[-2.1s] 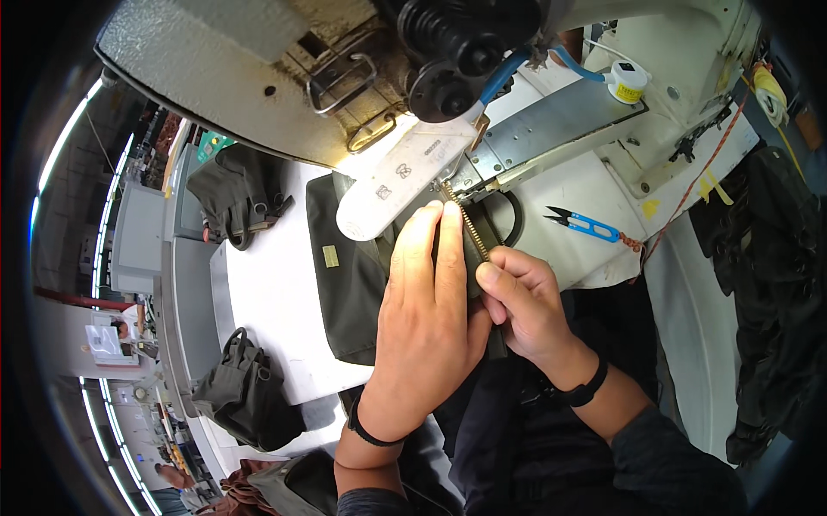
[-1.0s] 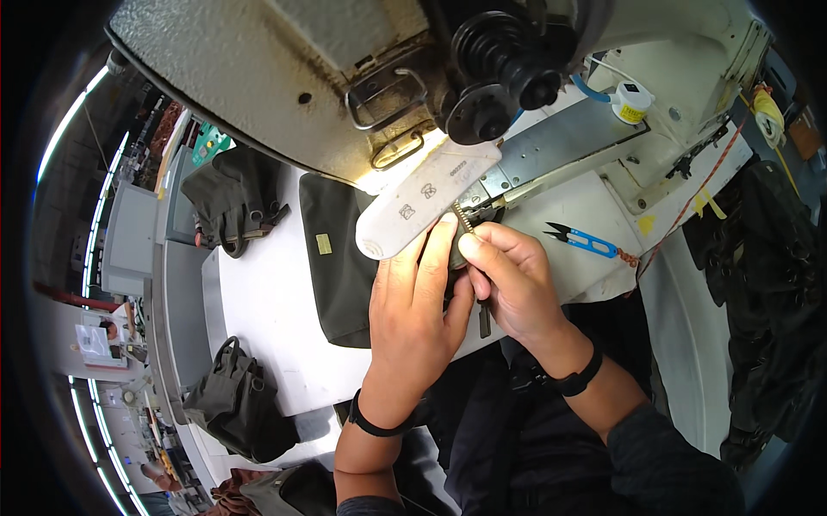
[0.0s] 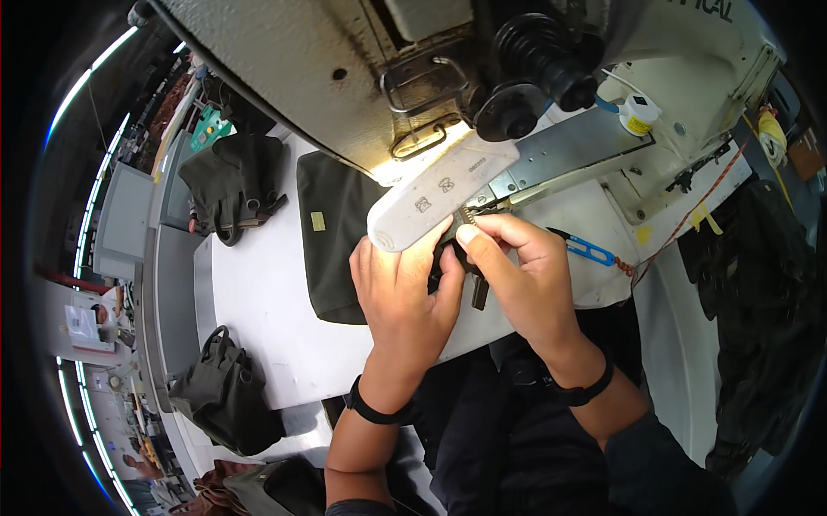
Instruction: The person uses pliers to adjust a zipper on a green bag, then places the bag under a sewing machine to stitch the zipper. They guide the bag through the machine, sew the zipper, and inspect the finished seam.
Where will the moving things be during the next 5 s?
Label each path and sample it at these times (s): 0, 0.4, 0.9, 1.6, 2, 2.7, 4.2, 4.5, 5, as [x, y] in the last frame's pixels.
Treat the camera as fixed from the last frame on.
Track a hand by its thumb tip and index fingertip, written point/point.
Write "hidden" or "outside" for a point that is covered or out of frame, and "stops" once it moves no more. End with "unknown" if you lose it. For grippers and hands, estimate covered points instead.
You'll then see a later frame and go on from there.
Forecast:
olive green zippered bag: [351, 241] [350, 237] [349, 234] [349, 233] [354, 245] [344, 237] [361, 216] [361, 225] [361, 240]
left hand: [443, 251]/[443, 218] [436, 240]/[443, 231] [429, 223]/[432, 213] [431, 219]/[429, 206] [428, 220]/[434, 205] [422, 215]/[430, 202] [442, 206]/[442, 193] [431, 211]/[433, 197] [431, 208]/[433, 199]
right hand: [468, 232]/[457, 233] [463, 229]/[450, 236] [465, 219]/[456, 233] [466, 216]/[459, 239] [468, 204]/[466, 239] [471, 204]/[468, 233] unknown

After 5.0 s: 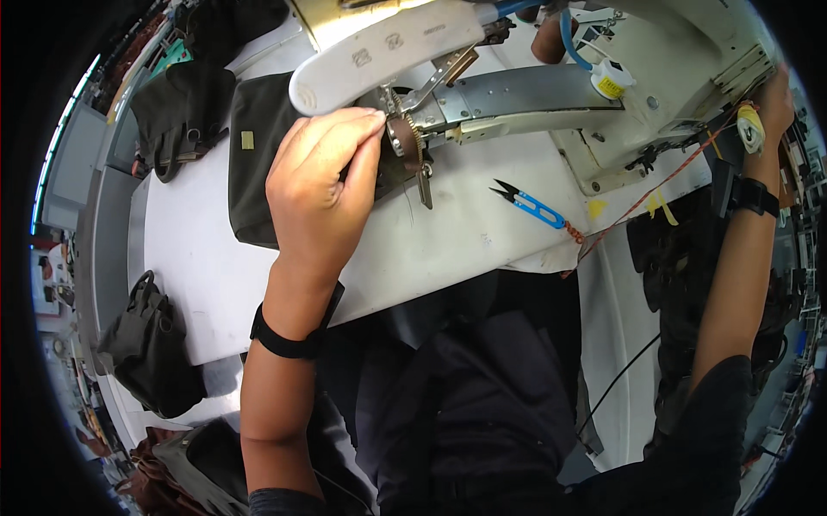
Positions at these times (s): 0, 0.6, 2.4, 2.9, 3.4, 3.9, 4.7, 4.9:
olive green zippered bag: [291, 157] [286, 157] [316, 182] [316, 183] [353, 268] [377, 266] stops
left hand: [372, 132]/[376, 120] [371, 132]/[376, 121] [355, 86]/[373, 54] [371, 93]/[388, 81] [364, 127]/[367, 134] [380, 135]/[389, 126] stops

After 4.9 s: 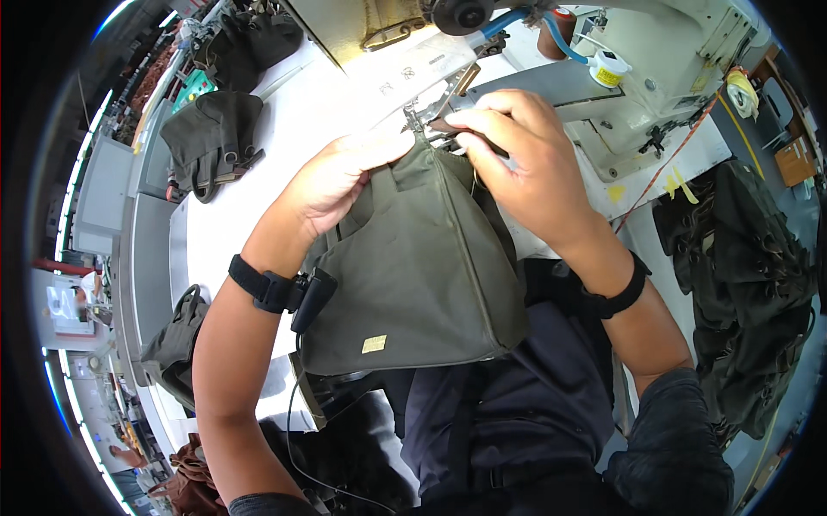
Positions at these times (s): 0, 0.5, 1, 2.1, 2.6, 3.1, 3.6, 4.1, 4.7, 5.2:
olive green zippered bag: [413, 261] [409, 267] [415, 267] [412, 270] [412, 269] [422, 275] [419, 277] [428, 282] [430, 297] [419, 274]
left hand: [403, 141]/[418, 135] [389, 149]/[402, 139] [391, 145]/[410, 135] [385, 157]/[402, 155] [389, 155]/[397, 166] [390, 147]/[409, 141] [387, 152]/[403, 150] [382, 153]/[398, 152] [362, 149]/[394, 160] [383, 154]/[397, 148]
right hand: [462, 141]/[463, 128] [475, 135]/[462, 126] [460, 139]/[454, 122] [513, 177]/[511, 153] [446, 175]/[425, 176] [443, 128]/[485, 174] [452, 154]/[453, 168] [482, 135]/[463, 158] [435, 186]/[419, 190] [492, 176]/[492, 142]

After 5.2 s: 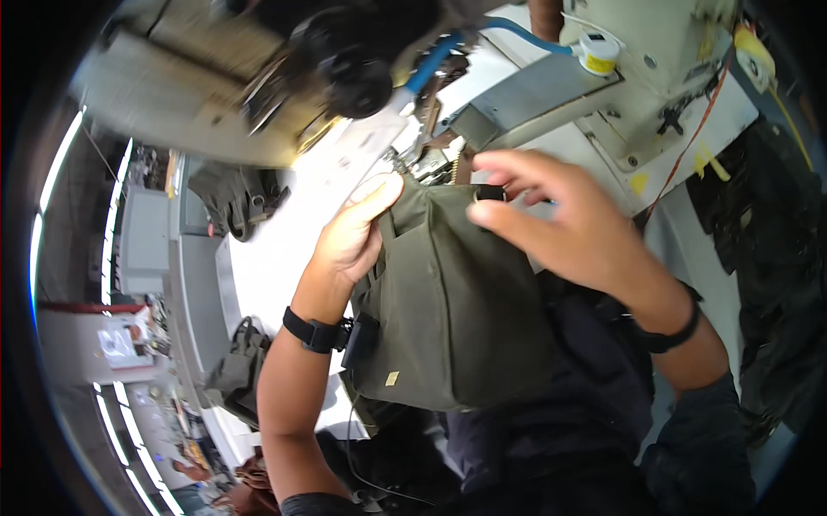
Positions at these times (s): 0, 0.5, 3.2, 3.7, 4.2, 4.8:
left hand: [389, 187]/[403, 177] [399, 175]/[415, 155] [384, 169]/[397, 150] [388, 188]/[385, 170] [394, 167]/[399, 172] [403, 192]/[402, 178]

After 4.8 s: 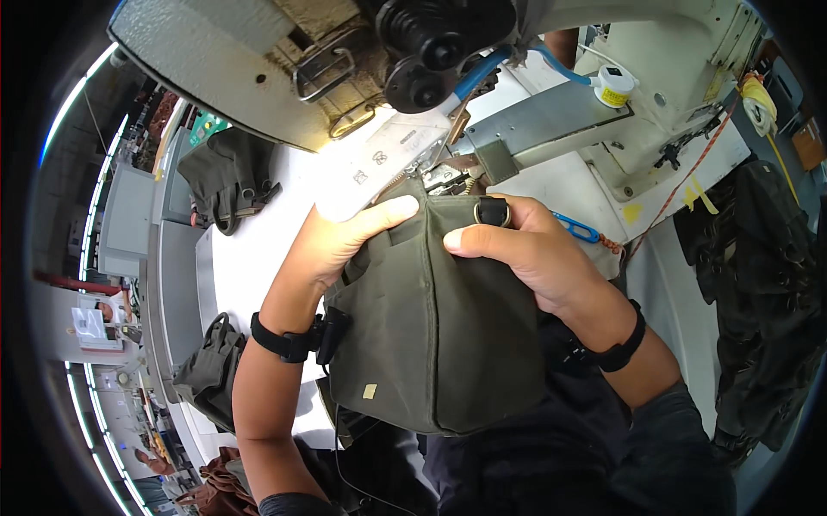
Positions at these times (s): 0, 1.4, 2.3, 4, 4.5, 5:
olive green zippered bag: [433, 310] [433, 295] [415, 291] [397, 310] [357, 348] [322, 357]
left hand: [405, 201]/[405, 186] [413, 184]/[411, 150] [413, 188]/[418, 159] [382, 197]/[388, 204] [362, 274]/[356, 272] [331, 288]/[329, 280]
right hand: [453, 240]/[439, 228] [453, 206]/[450, 208] [498, 149]/[490, 166] unknown

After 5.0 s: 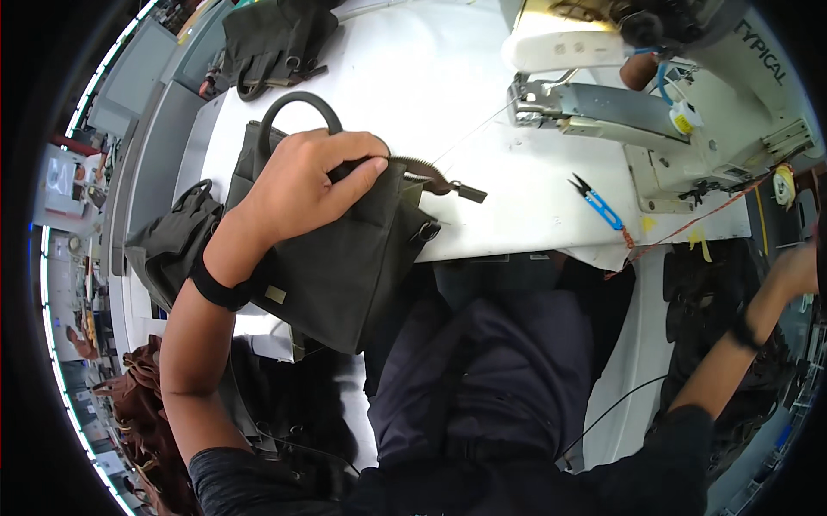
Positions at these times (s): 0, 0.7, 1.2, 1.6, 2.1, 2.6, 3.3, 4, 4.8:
olive green zippered bag: [329, 239] [350, 249] [349, 247] [351, 245] [344, 250] [280, 184] [330, 239] [341, 289] [353, 297]
blue thread snips: [598, 205] [551, 217] [565, 197] [574, 183] [584, 168] [592, 174] [583, 183] stops
left hand: [374, 165]/[372, 159] [410, 177]/[410, 177] [407, 171]/[408, 178] [406, 170]/[408, 180] [379, 193]/[410, 164] [258, 181]/[276, 152] [380, 305]/[390, 315] outside outside

